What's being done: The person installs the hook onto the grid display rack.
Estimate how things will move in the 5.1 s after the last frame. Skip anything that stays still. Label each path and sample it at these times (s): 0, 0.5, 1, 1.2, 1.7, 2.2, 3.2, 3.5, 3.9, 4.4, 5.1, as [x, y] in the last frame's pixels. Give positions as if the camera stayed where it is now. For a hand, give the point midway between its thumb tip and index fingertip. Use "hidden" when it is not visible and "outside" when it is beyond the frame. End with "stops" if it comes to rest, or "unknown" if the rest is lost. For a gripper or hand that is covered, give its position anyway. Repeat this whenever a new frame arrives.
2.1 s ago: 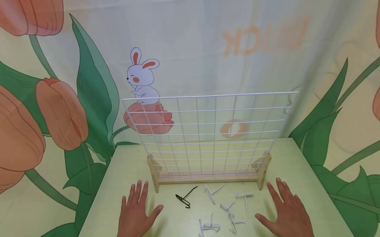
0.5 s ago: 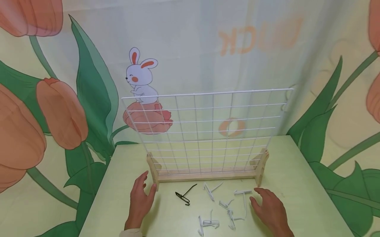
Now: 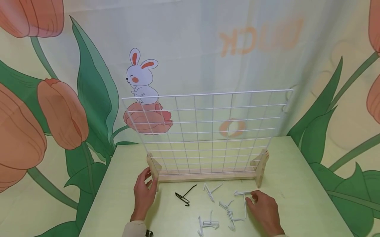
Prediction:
white metal display hook: [244, 196] [243, 195] [244, 195] [243, 195] [246, 196] [248, 193] [249, 184] [250, 181] [255, 175] [260, 165] [264, 151]
right hand: [244, 190] [241, 191] [240, 194] [241, 194] [245, 193] [246, 189] [247, 179] [250, 175] [253, 170] [259, 161] [263, 148]

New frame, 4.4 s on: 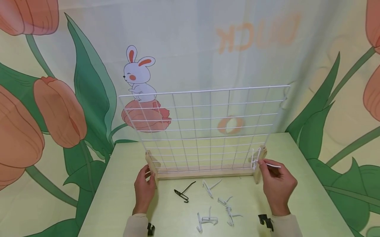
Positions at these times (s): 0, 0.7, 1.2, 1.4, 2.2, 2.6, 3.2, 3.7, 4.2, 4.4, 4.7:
white metal display hook: [258, 161] [262, 148] [263, 144] [263, 143] [260, 144] stops
right hand: [256, 158] [260, 145] [259, 142] [259, 142] [256, 147] [258, 150] [248, 165] [233, 180] [226, 195] [226, 199] [227, 202]

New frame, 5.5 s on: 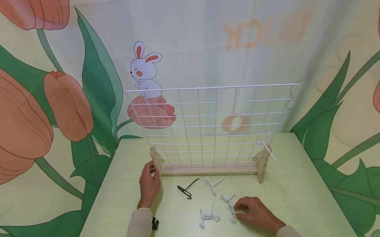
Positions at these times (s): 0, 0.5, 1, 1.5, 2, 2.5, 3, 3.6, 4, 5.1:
white metal display hook: [233, 213] [234, 213] [234, 212] [232, 208] [232, 204] [232, 200] [232, 199] [234, 198] [232, 200] [232, 191]
right hand: [231, 205] [232, 206] [231, 206] [230, 201] [231, 199] [230, 194] [231, 193] [233, 192] [231, 194] [232, 184]

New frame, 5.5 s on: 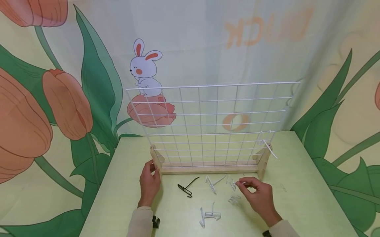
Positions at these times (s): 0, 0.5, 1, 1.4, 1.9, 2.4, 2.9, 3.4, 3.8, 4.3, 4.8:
white metal display hook: [235, 184] [240, 177] [245, 168] [247, 163] [249, 155] [245, 149] [244, 143] [241, 139] [239, 139] stops
right hand: [234, 178] [239, 172] [243, 163] [247, 158] [249, 152] [245, 146] [243, 140] [240, 137] [238, 138] [236, 141] [236, 143]

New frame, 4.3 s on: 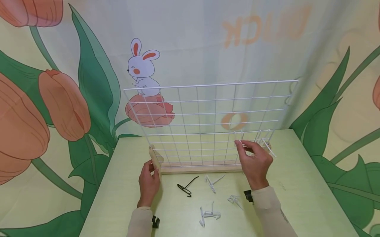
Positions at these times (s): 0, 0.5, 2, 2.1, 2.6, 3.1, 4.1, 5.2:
right hand: [235, 140] [235, 143] [238, 165] [238, 168] [238, 179] [238, 188] [234, 193] [232, 197]

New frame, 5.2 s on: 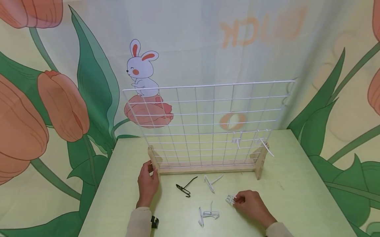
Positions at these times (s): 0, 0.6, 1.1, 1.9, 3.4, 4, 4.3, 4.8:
white metal display hook: [231, 200] [231, 197] [230, 191] [232, 184] [227, 157] [223, 147] [218, 145] [210, 141]
right hand: [231, 197] [230, 192] [229, 185] [230, 177] [227, 155] [222, 146] [217, 143] [210, 138]

